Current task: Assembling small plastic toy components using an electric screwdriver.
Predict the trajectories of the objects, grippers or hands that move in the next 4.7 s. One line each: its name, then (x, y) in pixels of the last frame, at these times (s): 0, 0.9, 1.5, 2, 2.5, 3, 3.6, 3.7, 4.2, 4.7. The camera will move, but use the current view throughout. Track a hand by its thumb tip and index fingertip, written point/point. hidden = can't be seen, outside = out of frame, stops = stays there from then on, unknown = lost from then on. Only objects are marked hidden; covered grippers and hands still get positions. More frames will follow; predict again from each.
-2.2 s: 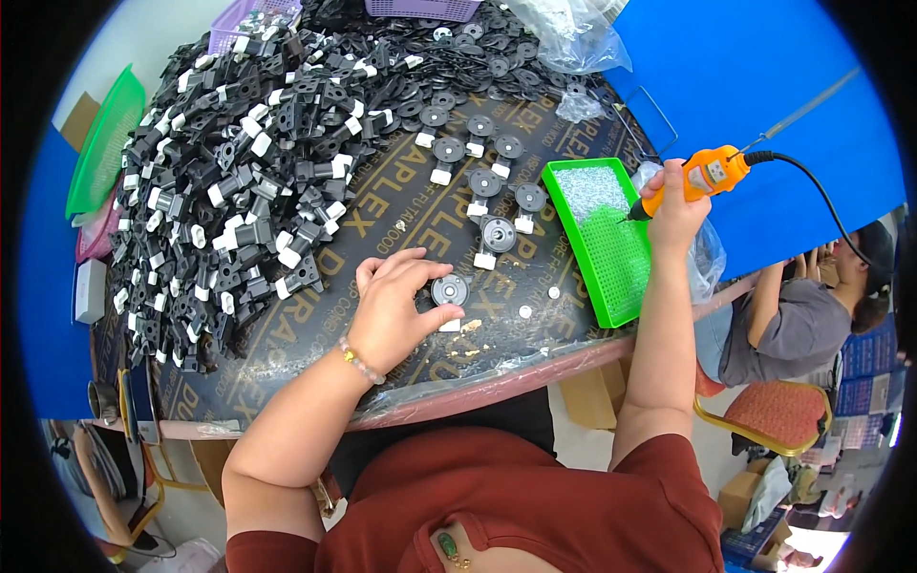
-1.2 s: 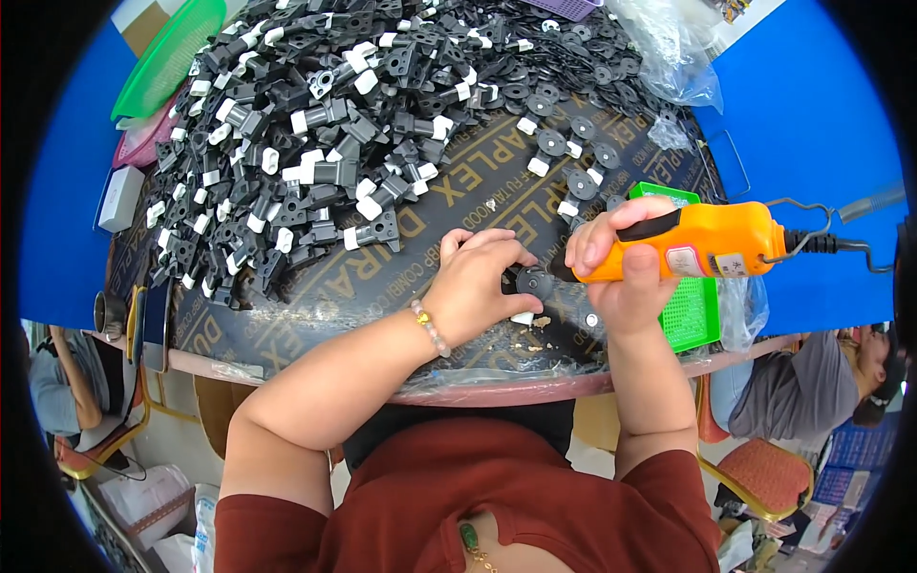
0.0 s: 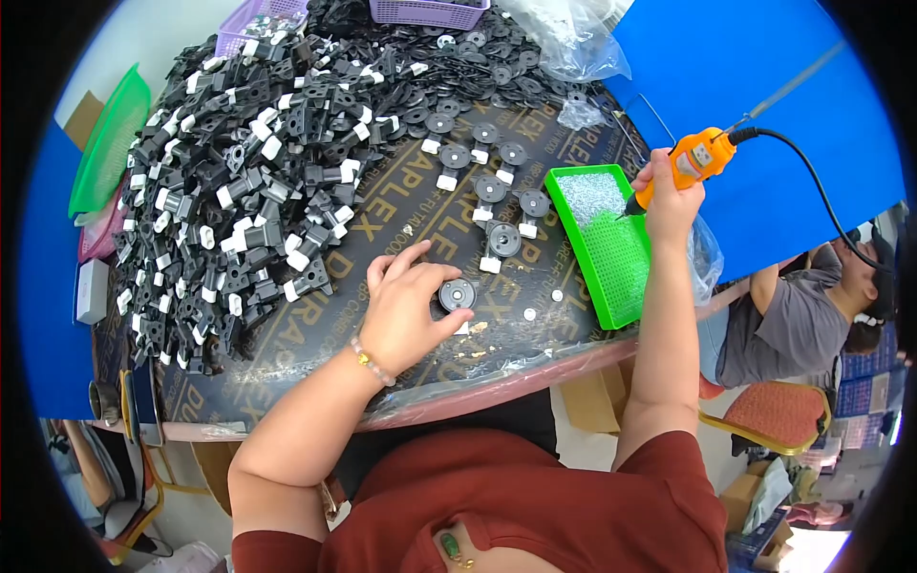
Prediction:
orange electric screwdriver: (688, 165) (701, 181) (588, 250) (570, 240) (583, 221) (730, 225) (728, 242) (729, 243) (718, 238) (721, 252)
black disc assembly with white tip: hidden (454, 299) (461, 299) (464, 299) (446, 310) (301, 389) hidden hidden hidden hidden
black round plastic disc: (503, 239) (503, 239) (503, 239) (503, 239) (503, 239) (503, 239) (499, 243) (490, 252) (451, 275) (421, 255)
right hand: (655, 149)/(654, 156) (675, 160)/(675, 163) (534, 280)/(527, 236) (486, 281)/(499, 245) (548, 264)/(508, 198) (715, 219)/(713, 190) (709, 232)/(709, 211) (710, 232)/(710, 211) (701, 229)/(702, 206) (703, 260)/(742, 246)

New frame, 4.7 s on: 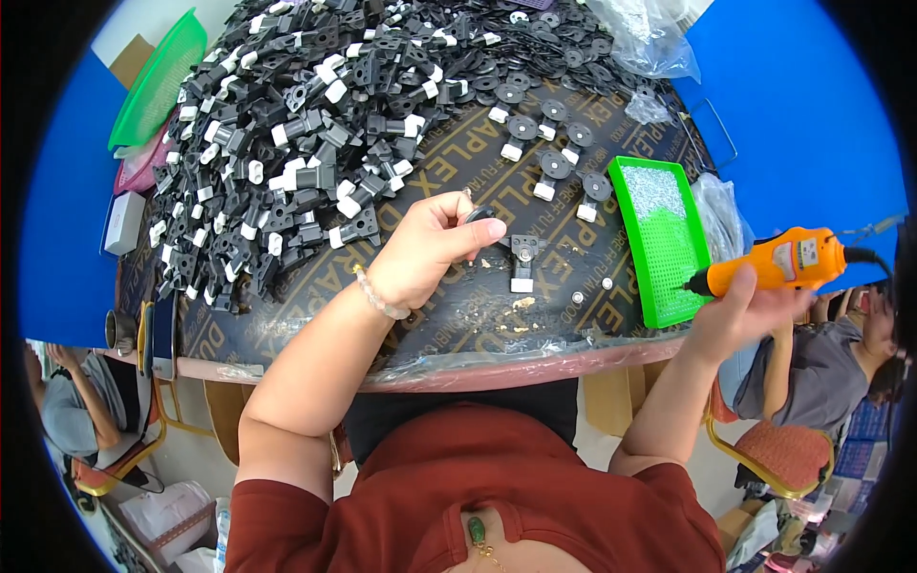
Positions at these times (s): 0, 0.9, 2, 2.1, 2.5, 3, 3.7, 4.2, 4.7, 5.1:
orange electric screwdriver: (774, 265) (735, 203) (770, 236) (766, 241) (768, 253) (762, 200) (755, 202) (689, 230) (657, 205) (681, 205)
black round plastic disc: (479, 218) (487, 226) (526, 250) (526, 251) (522, 252) (516, 264) stops
black plastic base with white tip: (523, 264) (523, 264) (523, 282) (524, 284) (522, 286) (517, 297) stops
left hand: (494, 229)/(472, 234) (504, 253)/(487, 216) (539, 276)/(526, 234) (538, 277)/(526, 234) (535, 278)/(522, 235) (523, 292)/(515, 246) stops
right hand: (757, 270)/(794, 263) (567, 240)/(571, 220) (770, 249)/(772, 195) (767, 247)/(775, 198) (746, 252)/(761, 207) (744, 175)/(741, 179) (741, 177)/(739, 179) (650, 248)/(627, 191) (588, 217)/(586, 191) (652, 211)/(635, 169)

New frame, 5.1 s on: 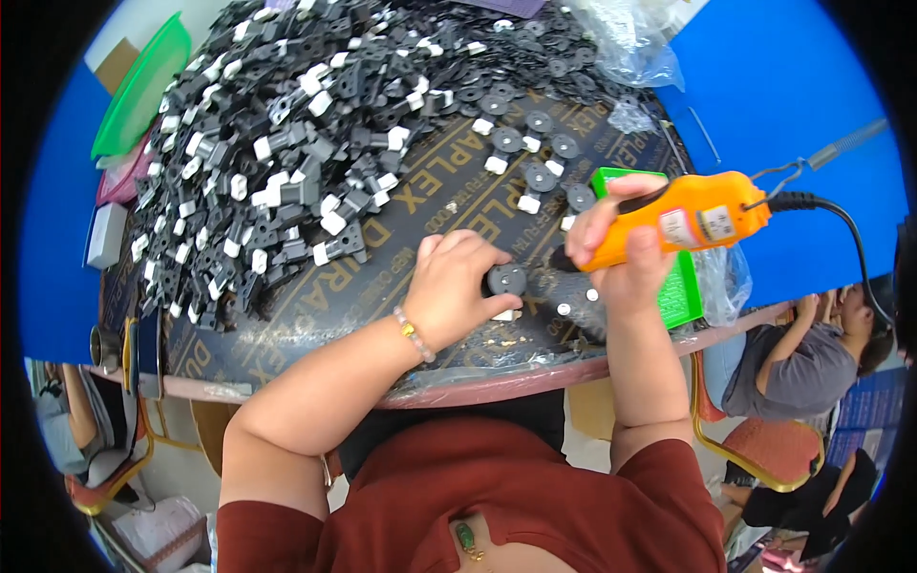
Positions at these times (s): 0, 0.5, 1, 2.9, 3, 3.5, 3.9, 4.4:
orange electric screwdriver: (671, 222) (738, 219) (751, 227) (739, 215) (739, 213) (748, 267) (661, 258) (652, 262)
right hand: (644, 231)/(627, 187) (721, 195)/(720, 198) (737, 204)/(737, 202) (722, 194)/(718, 196) (722, 193)/(719, 195) (745, 266)/(727, 223) (636, 277)/(609, 226) (626, 279)/(604, 228)

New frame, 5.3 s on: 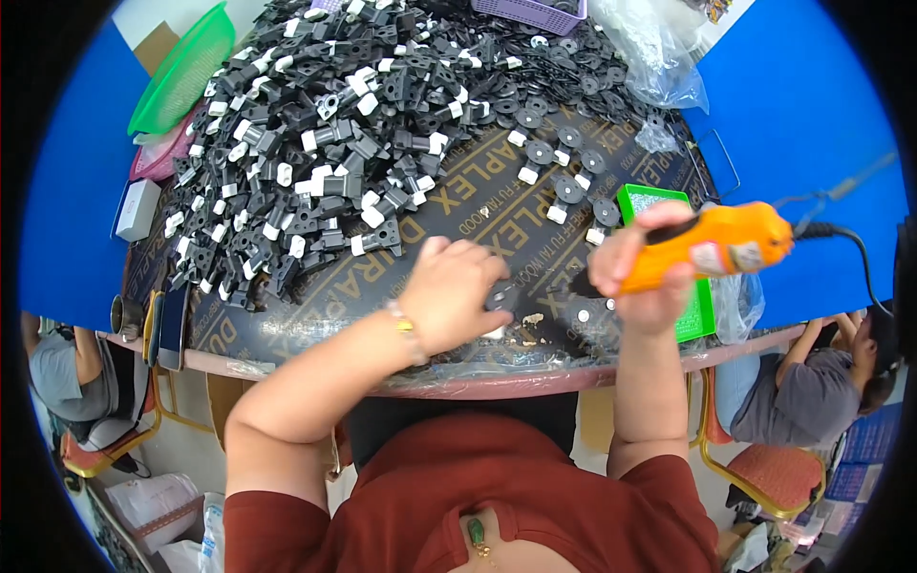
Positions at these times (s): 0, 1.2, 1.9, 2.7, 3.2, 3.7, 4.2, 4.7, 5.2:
orange electric screwdriver: (695, 249) (769, 244) (761, 237) (665, 255) (641, 245) (753, 219) (755, 230) (778, 258) (650, 244)
black disc assembly with white tip: (537, 156) (515, 175) (513, 300) (516, 301) stops
left hand: (501, 319)/(498, 282) (516, 183)/(522, 166) (505, 320)/(524, 279) (516, 318)/(522, 277) stops
right hand: (692, 274)/(643, 217) (754, 227)/(754, 224) (742, 217)/(742, 217) (594, 276)/(603, 230) (566, 266)/(576, 237) (730, 201)/(728, 200) (742, 208)/(738, 211) (766, 233)/(764, 224) (612, 259)/(590, 218)

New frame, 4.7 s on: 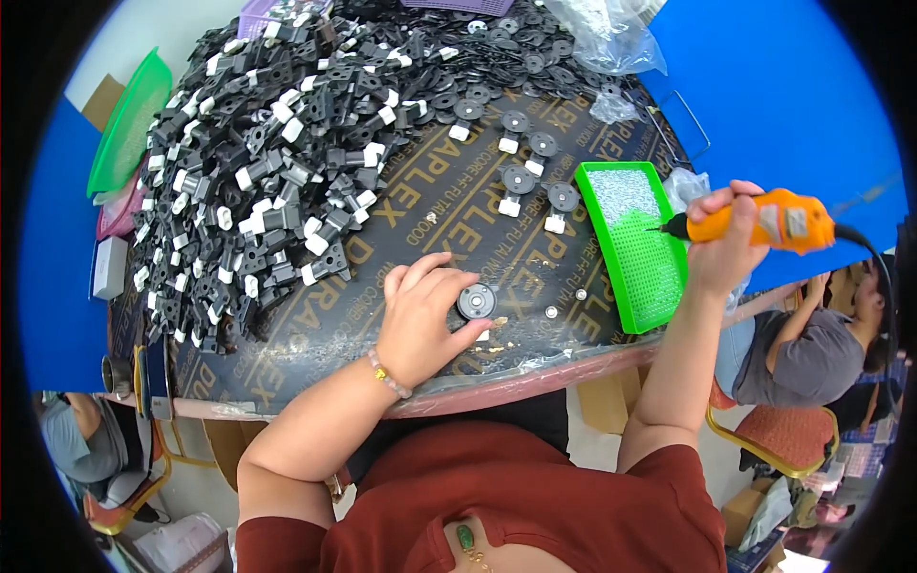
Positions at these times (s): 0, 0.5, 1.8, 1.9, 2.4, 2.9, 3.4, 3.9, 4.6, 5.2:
orange electric screwdriver: (757, 222) (594, 238) (722, 180) (723, 180) (702, 273) (604, 270) (584, 276) (724, 302) (742, 283) (723, 183)
black disc assembly with white tip: (476, 304) (480, 305) (473, 299) (474, 298) (474, 300) (481, 298) (481, 300) (286, 453) hidden hidden
black disc assembly with white tip: (467, 115) (467, 115) (467, 115) (467, 115) (467, 115) (467, 115) (467, 115) (467, 115) (467, 114) (457, 274)
left hand: (480, 325)/(473, 280) (485, 325)/(476, 282) (479, 319)/(470, 276) (479, 321)/(470, 276) (480, 319)/(473, 277) (483, 319)/(475, 279) (485, 319)/(477, 278) (295, 462)/(288, 420) (467, 127)/(470, 115) (457, 288)/(469, 249)
right hand: (740, 196)/(736, 186) (547, 266)/(525, 217) (702, 158)/(699, 163) (702, 159)/(699, 163) (700, 284)/(664, 227) (558, 298)/(548, 236) (492, 313)/(512, 266) (752, 337)/(711, 263) (739, 292)/(722, 249) (702, 164)/(702, 163)

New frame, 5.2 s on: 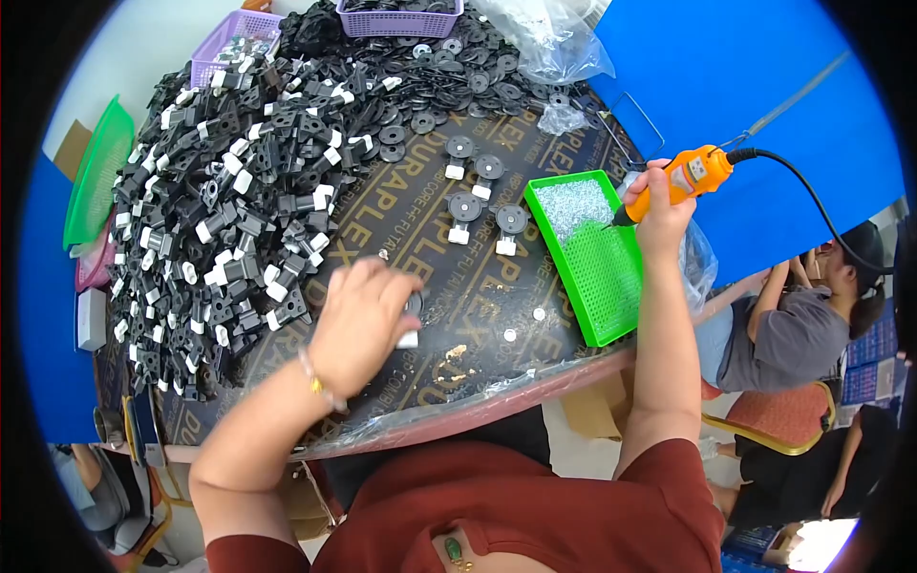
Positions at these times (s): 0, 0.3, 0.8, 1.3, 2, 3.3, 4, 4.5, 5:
orange electric screwdriver: (676, 183) (676, 182) (634, 270) (517, 272) (511, 272) (686, 190) (639, 266) (508, 287) (497, 288)
black disc assembly with white tip: (411, 309) (422, 344) (419, 339) (421, 339) stops
left hand: (414, 323)/(420, 284) (424, 361)/(426, 320) (429, 358)/(416, 317) (434, 355)/(420, 316) (435, 355)/(422, 317) (433, 355)/(421, 314) (436, 356)/(419, 315) stops
right hand: (653, 167)/(654, 166) (651, 166)/(650, 166) (622, 281)/(588, 227) (452, 309)/(451, 257) (429, 318)/(441, 270) (666, 168)/(665, 171) (639, 280)/(603, 224) (454, 329)/(448, 267) (423, 334)/(426, 284)

